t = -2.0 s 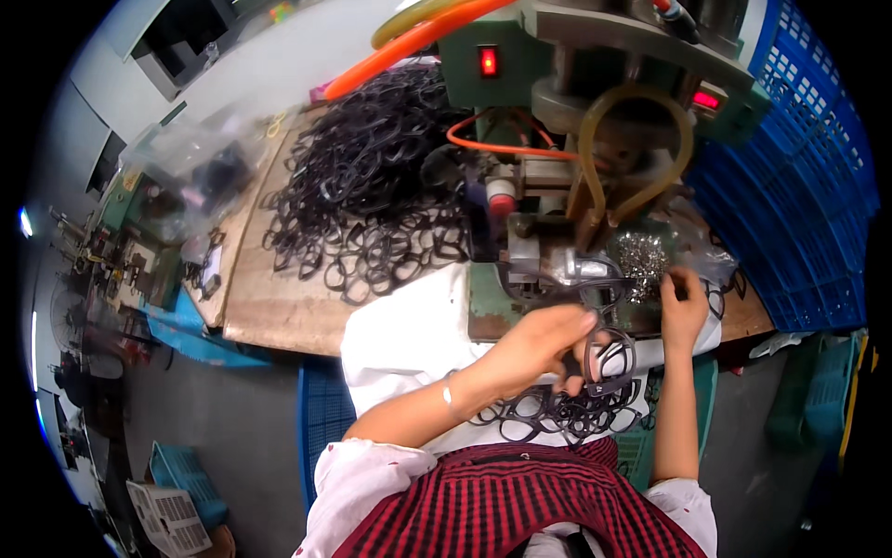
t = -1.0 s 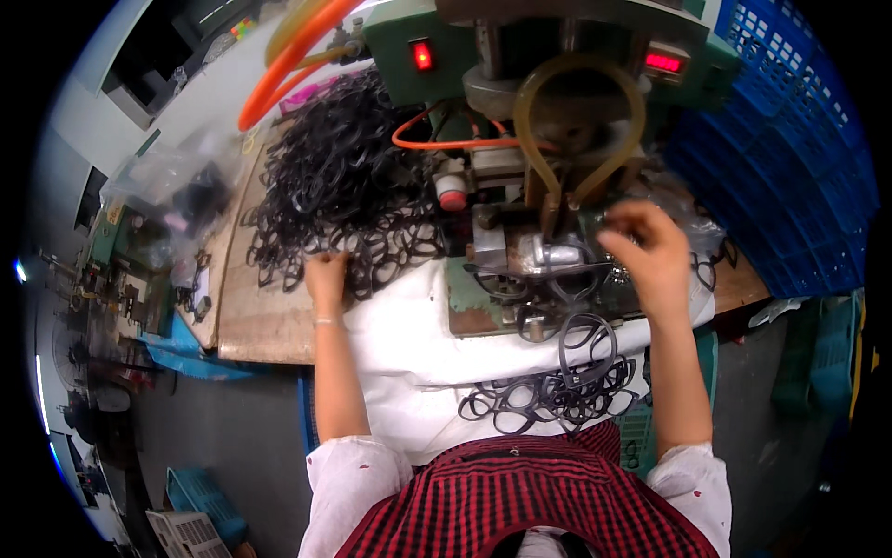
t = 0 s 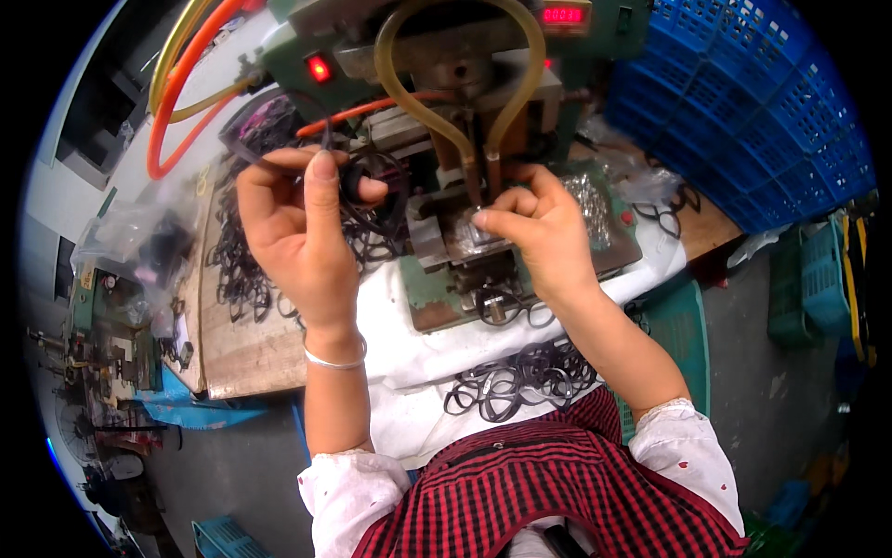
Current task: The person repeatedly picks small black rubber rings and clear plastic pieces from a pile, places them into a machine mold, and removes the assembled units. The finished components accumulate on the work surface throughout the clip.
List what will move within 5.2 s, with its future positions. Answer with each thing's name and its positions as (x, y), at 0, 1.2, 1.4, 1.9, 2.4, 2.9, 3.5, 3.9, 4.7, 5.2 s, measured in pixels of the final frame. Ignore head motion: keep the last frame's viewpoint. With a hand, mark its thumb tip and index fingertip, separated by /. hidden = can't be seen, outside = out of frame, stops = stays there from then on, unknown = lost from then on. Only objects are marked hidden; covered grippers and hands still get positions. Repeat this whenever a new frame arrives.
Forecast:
black eyeglass frame: (323, 151) (447, 263) (551, 285) (551, 284) (547, 287) (547, 287) hidden hidden hidden hidden
black eyeglass frame: hidden hidden hidden hidden hidden hidden (286, 303) (299, 301) (520, 282) (541, 277)
left hand: (321, 159)/(311, 161) (445, 275)/(443, 265) (520, 297)/(522, 294) (518, 295)/(522, 285) (277, 303)/(273, 290) (374, 199)/(357, 189) (256, 287)/(256, 283) (302, 306)/(302, 299) (508, 250)/(545, 278) (498, 303)/(525, 309)
right hand: (482, 217)/(492, 175) (532, 262)/(527, 188) (593, 248)/(603, 229) (578, 213)/(578, 205) (583, 219)/(584, 209) (584, 240)/(582, 227) (499, 211)/(511, 163) (560, 209)/(559, 173) (584, 207)/(587, 200) (593, 205)/(594, 198)

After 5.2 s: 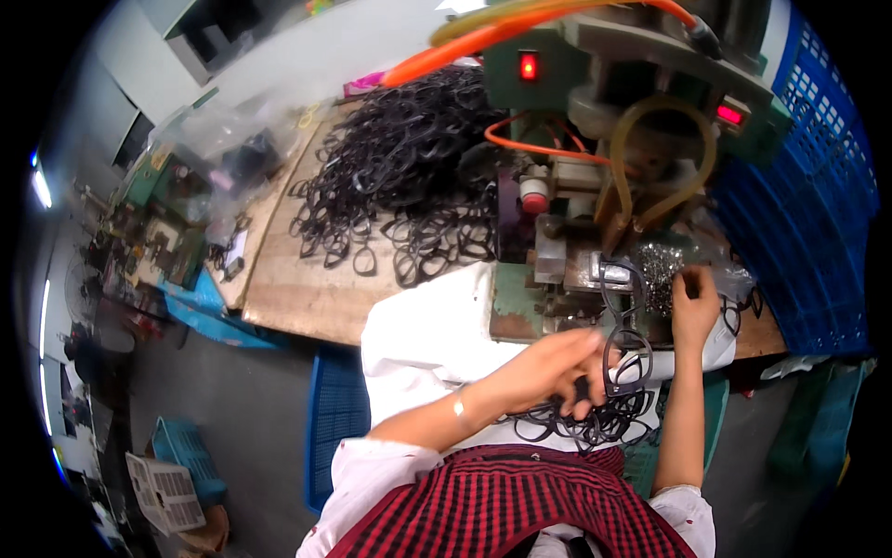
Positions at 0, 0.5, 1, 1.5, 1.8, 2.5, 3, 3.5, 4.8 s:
black eyeglass frame: hidden hidden (462, 252) (488, 133) (601, 348) (625, 332) (622, 329) (622, 329) hidden
black eyeglass frame: hidden hidden hidden hidden hidden (394, 267) (396, 271) (423, 220) (625, 329)
left hand: (587, 337)/(603, 351) (415, 252)/(404, 244) (461, 229)/(463, 230) (511, 150)/(519, 136) (611, 308)/(628, 342) (601, 340)/(610, 356) (393, 254)/(382, 254) (424, 228)/(422, 226) (604, 334)/(610, 334)
right hand: (679, 280)/(683, 274) (658, 277)/(660, 268) (648, 272)/(656, 249) (616, 265)/(634, 227) (662, 292)/(670, 281) (685, 277)/(688, 267) (663, 272)/(663, 263) (652, 278)/(668, 246) (687, 272)/(689, 268)

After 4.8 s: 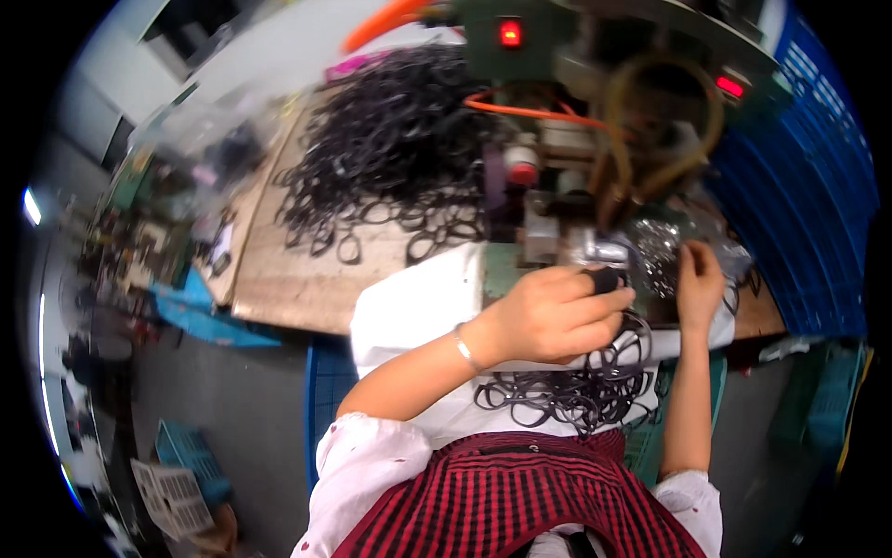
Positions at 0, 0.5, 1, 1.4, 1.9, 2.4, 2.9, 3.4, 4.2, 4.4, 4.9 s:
black eyeglass frame: hidden hidden (416, 247) (401, 249) (517, 127) (620, 313) (623, 312) (620, 308) (620, 308) hidden hidden
black eyeglass frame: hidden hidden hidden hidden hidden (394, 263) (394, 263) (395, 257) (436, 235) (504, 149) (599, 319)
left hand: (600, 316)/(607, 316) (420, 256)/(419, 243) (410, 245)/(407, 237) (383, 241)/(378, 240) (523, 146)/(512, 125) (600, 314)/(609, 316) (606, 324)/(616, 317) (382, 262)/(385, 253) (440, 214)/(448, 209) (504, 159)/(501, 132) (596, 286)/(615, 318)
right hand: (683, 249)/(685, 245) (672, 277)/(674, 267) (682, 295)/(686, 286) (622, 235)/(632, 205) (612, 232)/(626, 200) (665, 272)/(672, 261) (679, 253)/(680, 249) (655, 243)/(655, 233) (617, 234)/(632, 203) (608, 234)/(622, 197) (667, 296)/(675, 292)

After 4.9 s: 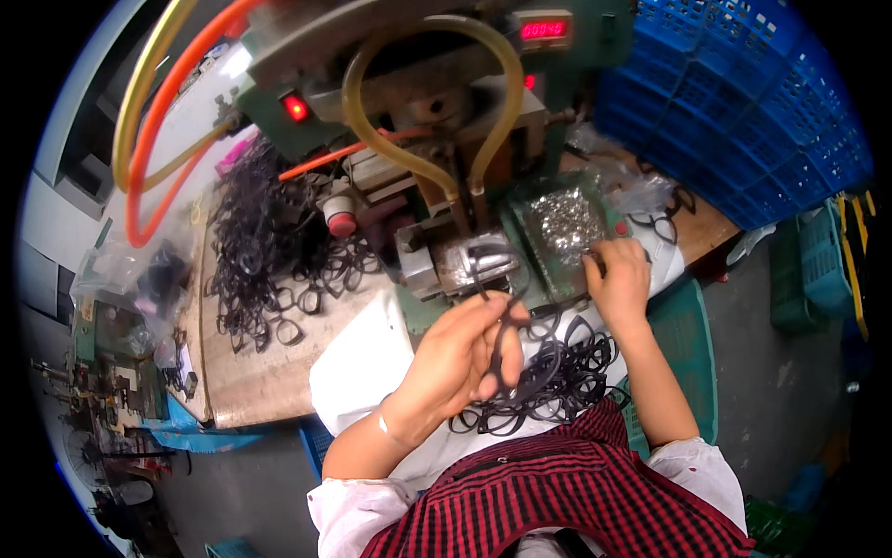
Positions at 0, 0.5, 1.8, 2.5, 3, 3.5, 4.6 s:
black eyeglass frame: (507, 324) (535, 309) (533, 311) hidden hidden hidden hidden
black eyeglass frame: hidden hidden (314, 327) (333, 194) (437, 155) (362, 246) (373, 462)
left hand: (487, 297)/(521, 318) (502, 282)/(535, 301) (305, 340)/(305, 338) (338, 231)/(316, 220) (391, 235)/(379, 206) (335, 323)/(335, 297) (366, 461)/(361, 469)
right hand: (589, 260)/(597, 253) (556, 230)/(552, 216) (500, 231)/(502, 196) (475, 242)/(478, 199) (561, 216)/(564, 209) (592, 214)/(593, 202) (526, 234)/(526, 210)

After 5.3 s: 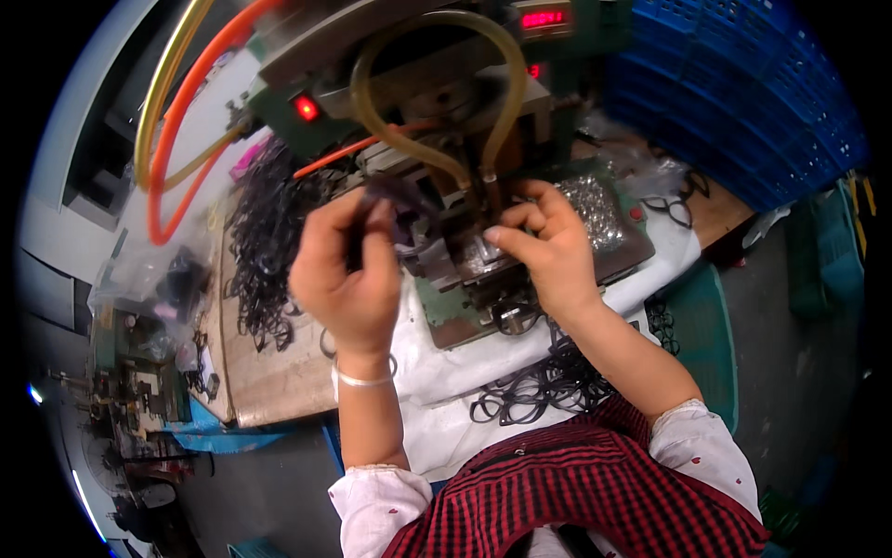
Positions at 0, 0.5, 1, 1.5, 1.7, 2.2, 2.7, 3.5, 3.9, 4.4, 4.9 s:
black eyeglass frame: (397, 212) (399, 193) (527, 339) (545, 297) (573, 283) (577, 280) (577, 280) hidden hidden hidden hidden
black eyeglass frame: (331, 317) (331, 317) (331, 317) (331, 317) (331, 317) (331, 317) (334, 314) (325, 313) (339, 193) (539, 310) (551, 293)
left hand: (370, 208)/(367, 197) (377, 198)/(373, 185) (547, 330)/(551, 310) (524, 314)/(540, 305) (535, 314)/(546, 301) (421, 283)/(404, 267) (367, 300)/(354, 292) (328, 331)/(322, 327) (337, 231)/(330, 219) (514, 323)/(512, 324) (529, 306)/(527, 308)
right hand: (494, 230)/(506, 188) (506, 225)/(514, 184) (618, 225)/(605, 216) (605, 194)/(607, 188) (608, 195)/(608, 191) (609, 209)/(608, 200) (632, 229)/(631, 219) (503, 222)/(508, 182) (500, 228)/(506, 180) (615, 248)/(623, 230) (601, 199)/(604, 195)

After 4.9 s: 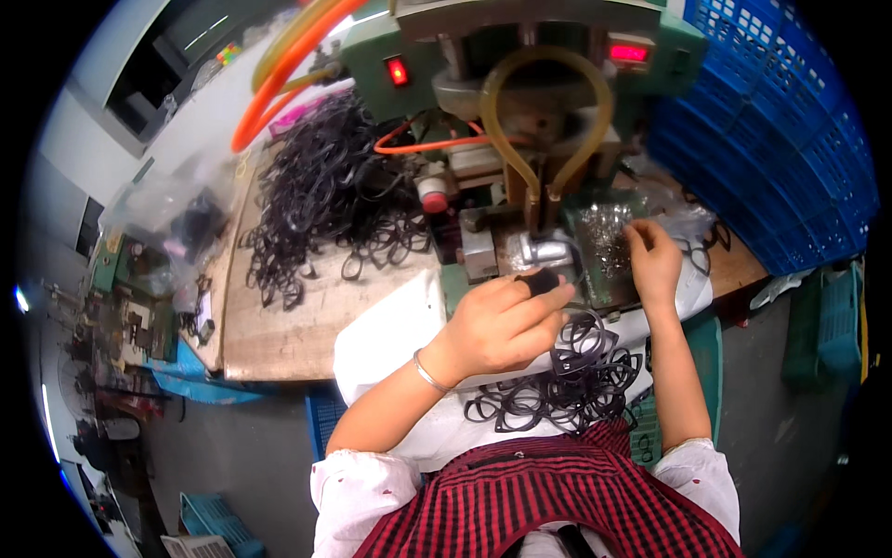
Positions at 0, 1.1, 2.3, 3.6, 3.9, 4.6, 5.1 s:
black eyeglass frame: hidden (370, 282) (394, 351) (571, 307) (571, 307) (571, 307) hidden
black eyeglass frame: hidden hidden hidden hidden hidden (357, 273) (406, 156)
left hand: (552, 317)/(551, 317) (364, 289)/(361, 283) (398, 360)/(394, 356) (448, 261)/(409, 232) (358, 218)/(336, 205) (361, 279)/(361, 277) (400, 162)/(395, 154)
right hand: (629, 232)/(633, 229) (631, 278)/(630, 267) (644, 284)/(652, 268) (623, 253)/(623, 245) (646, 267)/(648, 257) (558, 234)/(570, 195) (545, 235)/(555, 201)

